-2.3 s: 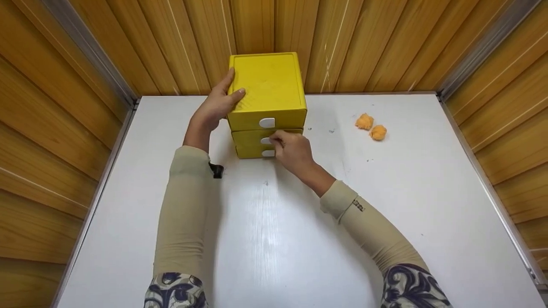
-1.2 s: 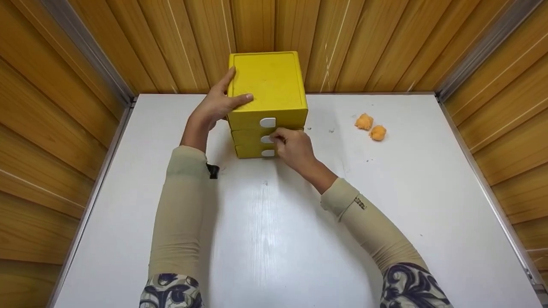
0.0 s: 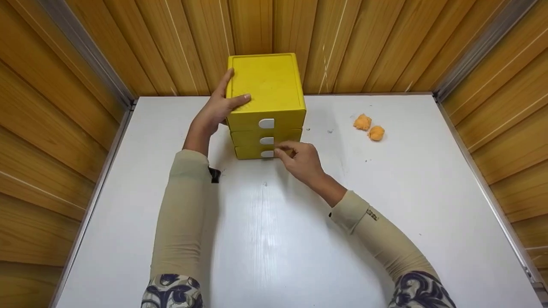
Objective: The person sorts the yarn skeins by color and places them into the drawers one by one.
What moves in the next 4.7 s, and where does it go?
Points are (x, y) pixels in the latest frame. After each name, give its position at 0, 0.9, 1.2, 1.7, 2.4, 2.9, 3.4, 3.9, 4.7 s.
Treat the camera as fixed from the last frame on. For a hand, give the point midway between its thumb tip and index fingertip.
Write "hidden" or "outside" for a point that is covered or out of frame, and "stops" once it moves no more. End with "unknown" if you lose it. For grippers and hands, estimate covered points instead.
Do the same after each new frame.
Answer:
yellow plastic drawer with white handle: (267, 152) (267, 152) (267, 152) (267, 152) (267, 152) (267, 153) (267, 156) (268, 158) (269, 163)
right hand: (279, 152) (274, 156) (274, 156) (274, 157) (273, 156) (273, 159) (274, 165) (275, 169) (276, 181)

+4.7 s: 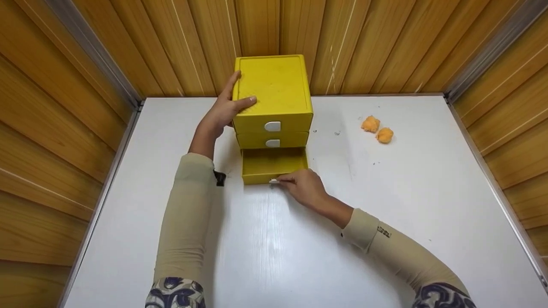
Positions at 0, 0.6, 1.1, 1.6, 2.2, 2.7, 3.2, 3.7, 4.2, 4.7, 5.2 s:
right hand: (282, 184) (280, 197) (279, 203) (281, 203) (311, 174) (335, 164) (365, 149) (389, 132) (388, 138) stops

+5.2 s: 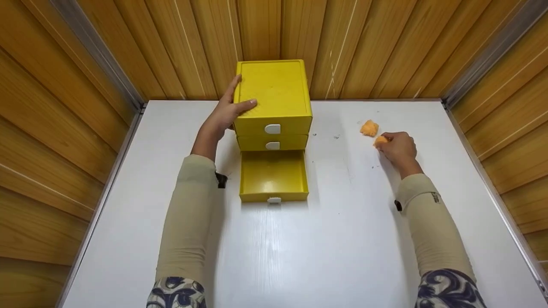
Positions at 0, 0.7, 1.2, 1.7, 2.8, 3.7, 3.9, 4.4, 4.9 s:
small orange yarn skein: (381, 142) (381, 142) (381, 141) (383, 141) (359, 150) (324, 164) (318, 164) (296, 162) (273, 168)
right hand: (385, 142) (384, 143) (385, 142) (388, 140) (362, 151) (327, 167) (321, 167) (297, 166) (274, 171)

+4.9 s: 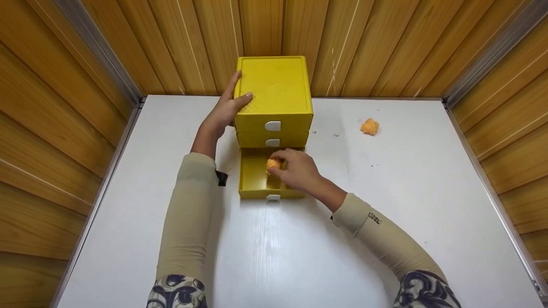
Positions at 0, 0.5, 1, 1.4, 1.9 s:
small orange yarn skein: (273, 165) (263, 172) (257, 174) stops
right hand: (273, 168) (264, 173) (258, 175) stops

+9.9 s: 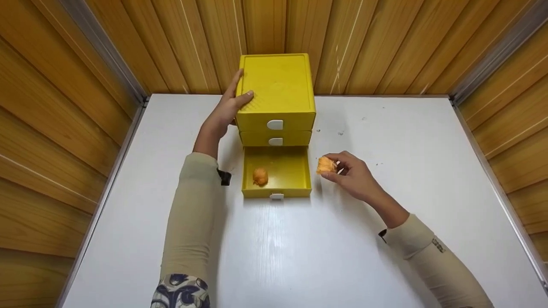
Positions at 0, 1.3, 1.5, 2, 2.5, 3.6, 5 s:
small orange yarn skein: (326, 166) (268, 184) stops
right hand: (326, 170) (283, 180) (279, 181) (273, 183) (276, 184) (292, 196) (282, 200)

